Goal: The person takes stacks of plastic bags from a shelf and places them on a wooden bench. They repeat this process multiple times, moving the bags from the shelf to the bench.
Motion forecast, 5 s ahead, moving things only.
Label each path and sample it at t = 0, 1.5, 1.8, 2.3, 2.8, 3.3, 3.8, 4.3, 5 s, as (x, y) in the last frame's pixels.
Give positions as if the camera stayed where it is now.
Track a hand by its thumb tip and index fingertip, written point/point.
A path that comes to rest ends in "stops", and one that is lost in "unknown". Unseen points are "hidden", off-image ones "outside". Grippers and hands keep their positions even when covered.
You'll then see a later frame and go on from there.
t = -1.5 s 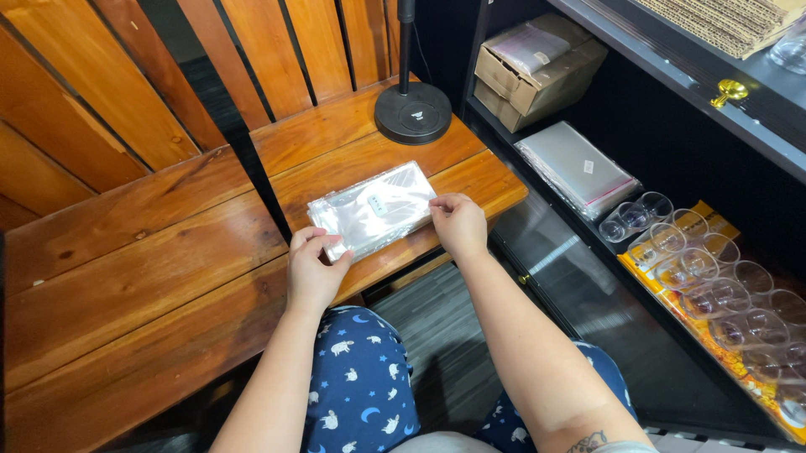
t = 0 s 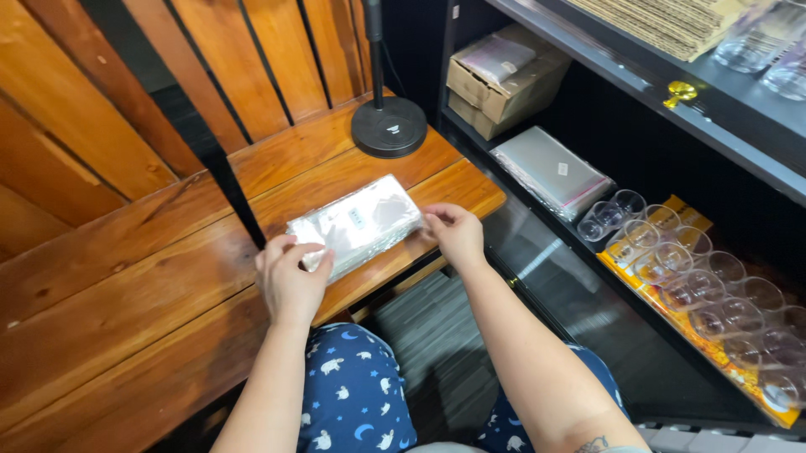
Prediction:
pack of clear bags with red strip and label: (552, 171) (560, 162) (559, 165) (560, 165) (557, 166) (555, 170) (554, 173) (546, 175) (489, 156)
left hand: (333, 256)/(319, 252) (502, 153)/(493, 148) (500, 156)/(490, 150) (504, 154)/(496, 154) (505, 150)/(495, 151) (498, 148)/(489, 150) (502, 154)/(494, 151) (496, 157)/(489, 153) (435, 147)/(421, 141)
right hand: (426, 218)/(425, 211) (566, 211)/(575, 213) (567, 212)/(573, 216) (566, 217)/(573, 218) (561, 216)/(569, 217) (560, 222)/(565, 221) (557, 214)/(563, 220) (556, 216)/(563, 218) (529, 199)/(535, 201)

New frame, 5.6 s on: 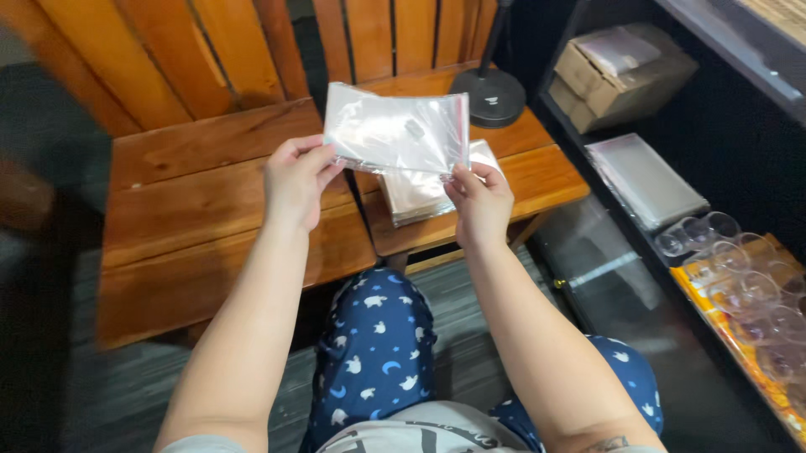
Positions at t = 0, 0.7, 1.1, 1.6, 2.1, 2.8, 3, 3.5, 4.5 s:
pack of clear bags with red strip and label: (397, 131) (303, 209) (306, 221) stops
left hand: (335, 149)/(325, 139) (247, 245)/(236, 239) (251, 253)/(242, 249) (277, 294)/(232, 252) (272, 298)/(239, 258) (269, 294)/(238, 256) (272, 297)/(238, 254) (329, 244)/(320, 232) (577, 173)/(574, 172)
right hand: (457, 165)/(464, 166) (352, 214)/(354, 212) (353, 227)/(360, 218) (363, 251)/(355, 236) (369, 274)/(358, 259) (368, 270)/(359, 257) (367, 268)/(356, 255) (431, 215)/(431, 208) (628, 225)/(639, 233)

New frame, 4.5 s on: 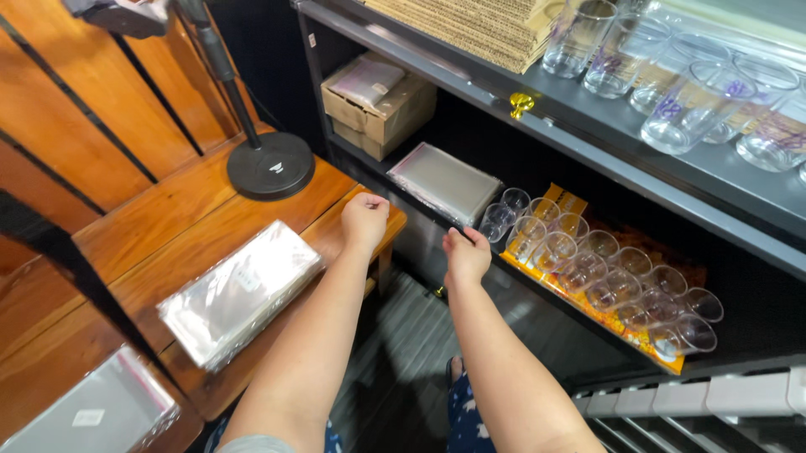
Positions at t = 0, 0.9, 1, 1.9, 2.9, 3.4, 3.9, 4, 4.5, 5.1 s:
pack of clear bags with red strip: (443, 182) (446, 180) (445, 180) (437, 188) (422, 191) (367, 196) (181, 276) (137, 305) (69, 394) (107, 404)
left hand: (386, 205)/(384, 204) (407, 182)/(383, 173) (406, 181)/(386, 174) (389, 183)/(381, 175) (370, 185)/(364, 175) (297, 224)/(281, 207) (88, 369)/(47, 358) (37, 416)/outside outside outside
right hand: (452, 229)/(465, 230) (452, 221)/(455, 226) (450, 223)/(454, 227) (456, 224)/(462, 228) (447, 232)/(454, 228) (414, 245)/(420, 238) (264, 310)/(275, 296) (225, 332)/(235, 314) (145, 394)/(148, 383) (163, 398)/(170, 375)

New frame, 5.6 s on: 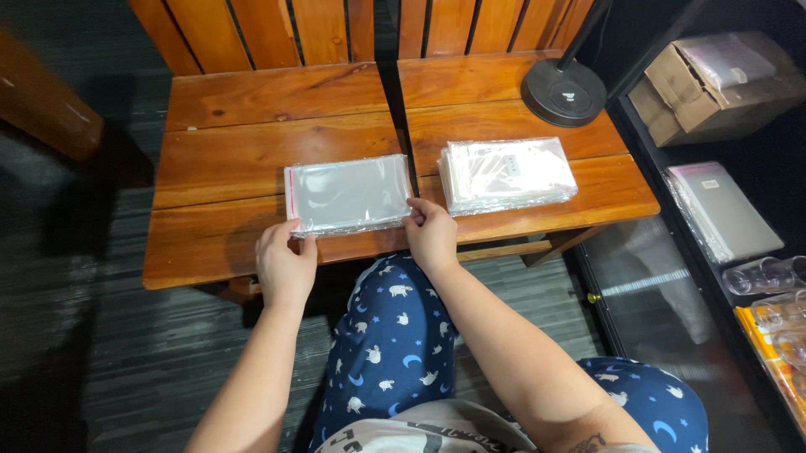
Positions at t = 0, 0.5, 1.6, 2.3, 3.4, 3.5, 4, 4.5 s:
pack of clear bags with pink strip and label: (723, 211) (723, 211) (723, 211) (723, 211) (715, 216) (715, 216) (704, 219) (706, 217)
left hand: (310, 238)/(295, 224) (308, 239)/(297, 225) (374, 221)/(372, 211) (624, 216)/(624, 212) (686, 194)/(677, 182) (685, 194)/(679, 186) (683, 191)/(662, 177) (682, 190)/(658, 176)
right hand: (406, 221)/(409, 203) (411, 222)/(411, 208) (428, 204)/(430, 197) (667, 242)/(670, 238) (720, 249)/(709, 251) (719, 250)/(709, 253) (692, 250)/(690, 254) (717, 257)/(707, 260)

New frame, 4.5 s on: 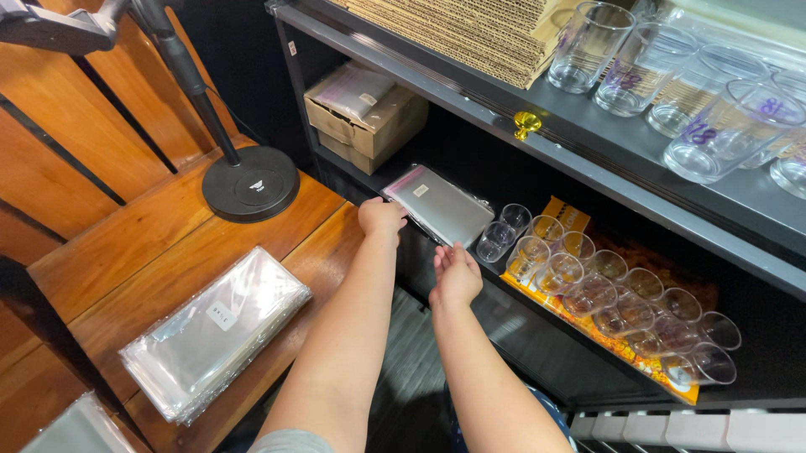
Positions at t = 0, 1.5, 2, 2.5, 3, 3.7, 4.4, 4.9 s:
pack of clear bags with pink strip and label: (438, 206) (422, 208) (404, 206) (323, 237) (84, 381) outside outside outside
left hand: (399, 205)/(379, 200) (379, 201)/(366, 199) (356, 206)/(339, 202) (268, 266)/(240, 254) outside outside outside outside
right hand: (457, 243)/(457, 247) (441, 253)/(450, 249) (439, 255)/(447, 247) (388, 284)/(393, 271) (217, 372)/(218, 350) outside outside/(123, 444) outside/(134, 442)

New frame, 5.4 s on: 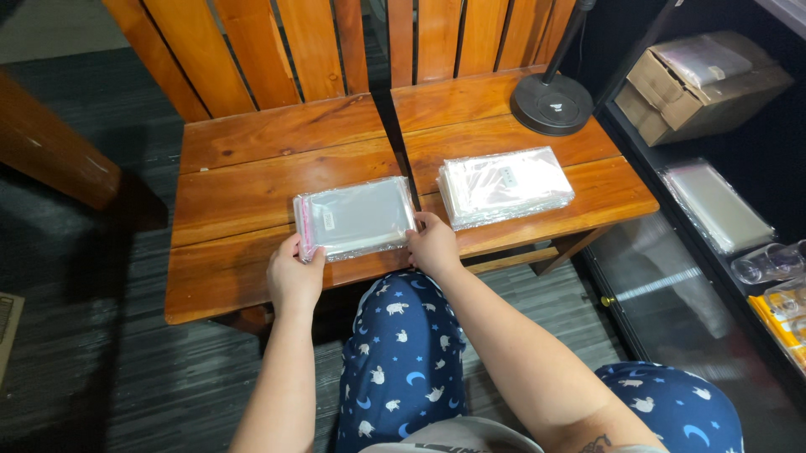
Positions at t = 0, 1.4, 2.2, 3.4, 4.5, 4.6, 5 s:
thick stack of clear plastic bags: (505, 186) (505, 186) (502, 187) (495, 183) (347, 203) stops
left hand: (322, 250)/(298, 237) (447, 205)/(433, 197) (462, 200)/(444, 202) (452, 187)/(436, 194) (304, 210)/(295, 220) (301, 212)/(293, 222) (291, 205)/(278, 210)
right hand: (408, 231)/(414, 220) (559, 181)/(562, 173) (557, 186)/(560, 189) (552, 184)/(557, 185) (404, 201)/(411, 197) stops

